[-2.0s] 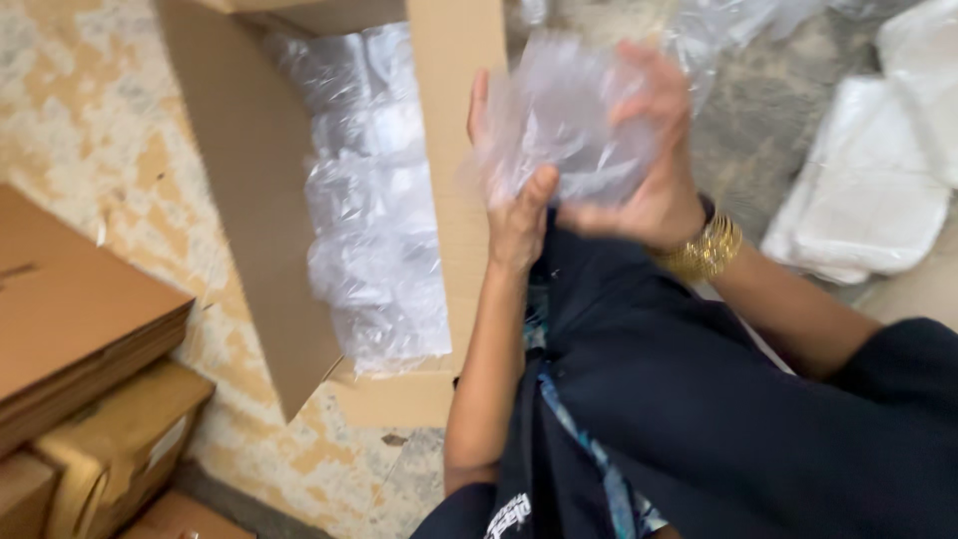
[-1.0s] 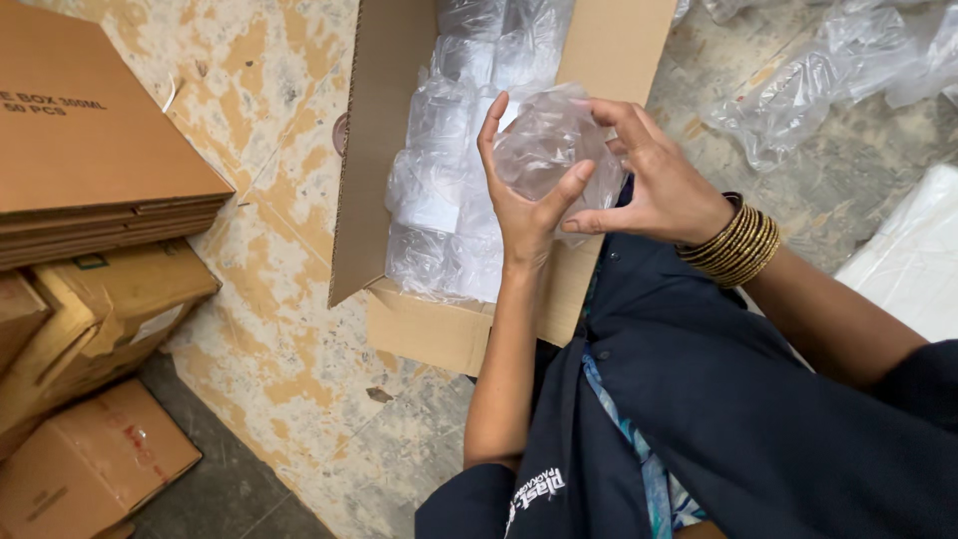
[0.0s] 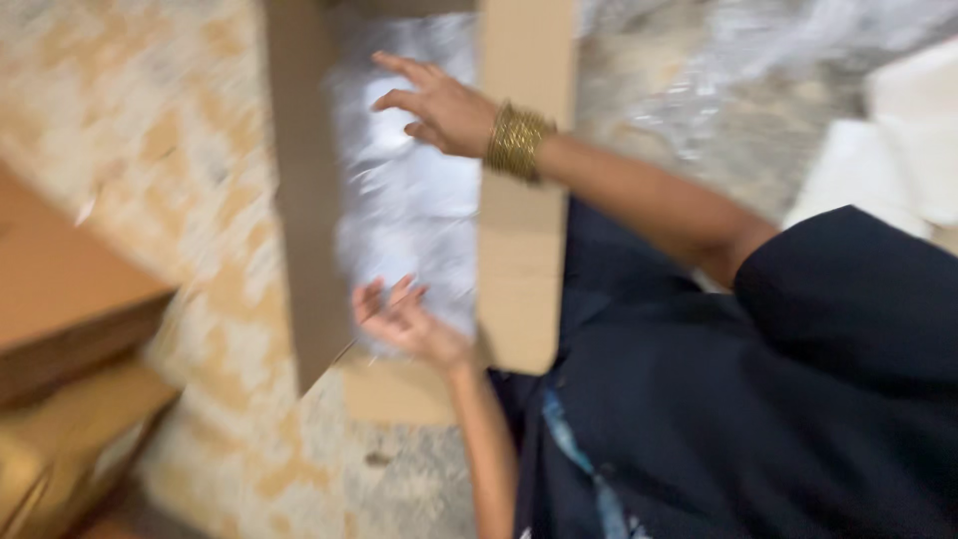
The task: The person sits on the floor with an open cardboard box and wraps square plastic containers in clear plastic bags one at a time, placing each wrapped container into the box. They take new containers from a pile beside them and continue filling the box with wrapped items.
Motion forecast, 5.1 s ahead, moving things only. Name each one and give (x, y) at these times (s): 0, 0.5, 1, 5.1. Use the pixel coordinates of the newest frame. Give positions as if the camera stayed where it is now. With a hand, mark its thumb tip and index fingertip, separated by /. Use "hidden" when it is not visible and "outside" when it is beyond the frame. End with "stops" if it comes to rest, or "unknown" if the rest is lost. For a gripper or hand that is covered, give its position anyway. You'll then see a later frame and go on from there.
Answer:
square plastic container in clear bag: hidden (719, 52) (711, 75) (369, 50)
left hand: (400, 294)/(365, 287) (434, 236)/(401, 220) (554, 170)/(544, 148) (419, 260)/(381, 258)
right hand: (403, 134)/(377, 103) (685, 50)/outside (681, 87)/(768, 16) unknown

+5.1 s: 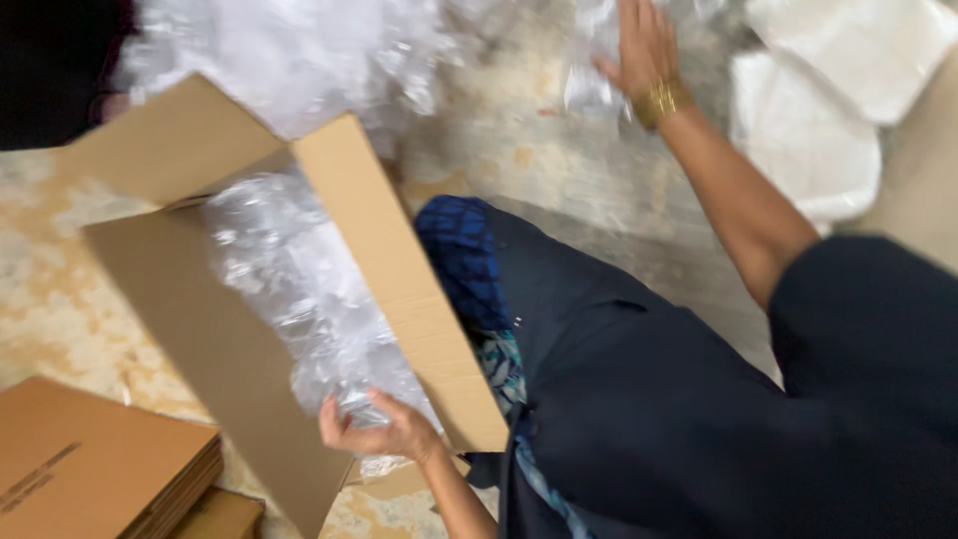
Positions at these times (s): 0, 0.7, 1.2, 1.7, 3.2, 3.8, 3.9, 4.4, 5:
square plastic container in clear bag: hidden (300, 336) (297, 192) (307, 192) stops
square plastic container in clear bag: hidden hidden hidden hidden (459, 288) (422, 325) (427, 327) (418, 343) (410, 357)
left hand: (370, 388)/(335, 403) (378, 387)/(324, 390) (373, 410)/(341, 422) (359, 431)/(336, 438) (452, 331)/(399, 261) (442, 365)/(369, 294) (439, 353)/(385, 290) (415, 359)/(390, 316) (392, 377)/(382, 325)

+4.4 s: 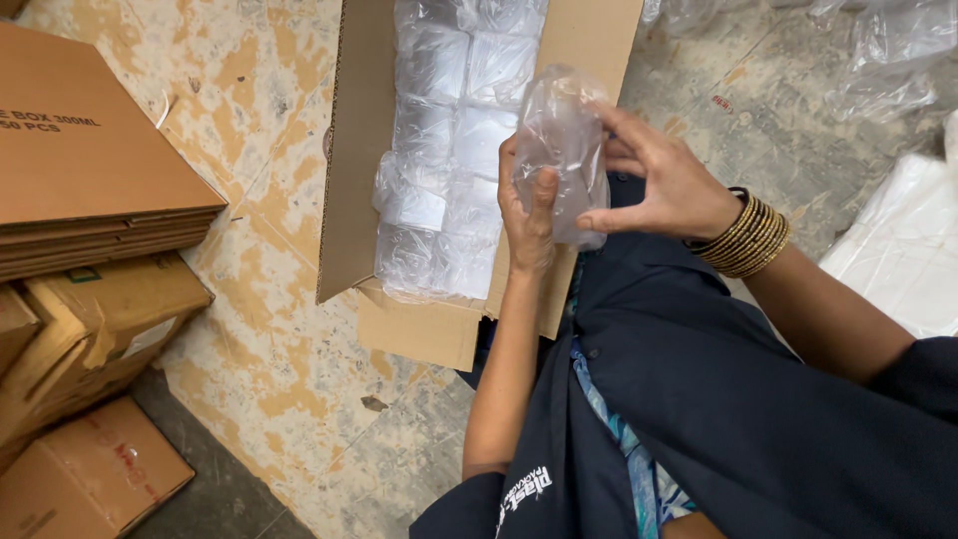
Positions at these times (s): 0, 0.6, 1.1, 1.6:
square plastic container in clear bag: (563, 165) (547, 172) (450, 209) (395, 255)
left hand: (560, 170)/(544, 132) (528, 172)/(528, 137) (403, 250)/(387, 223) (430, 245)/(399, 222)
right hand: (586, 224)/(587, 104) (566, 226)/(558, 121) (483, 212)/(470, 172) (431, 231)/(417, 222)

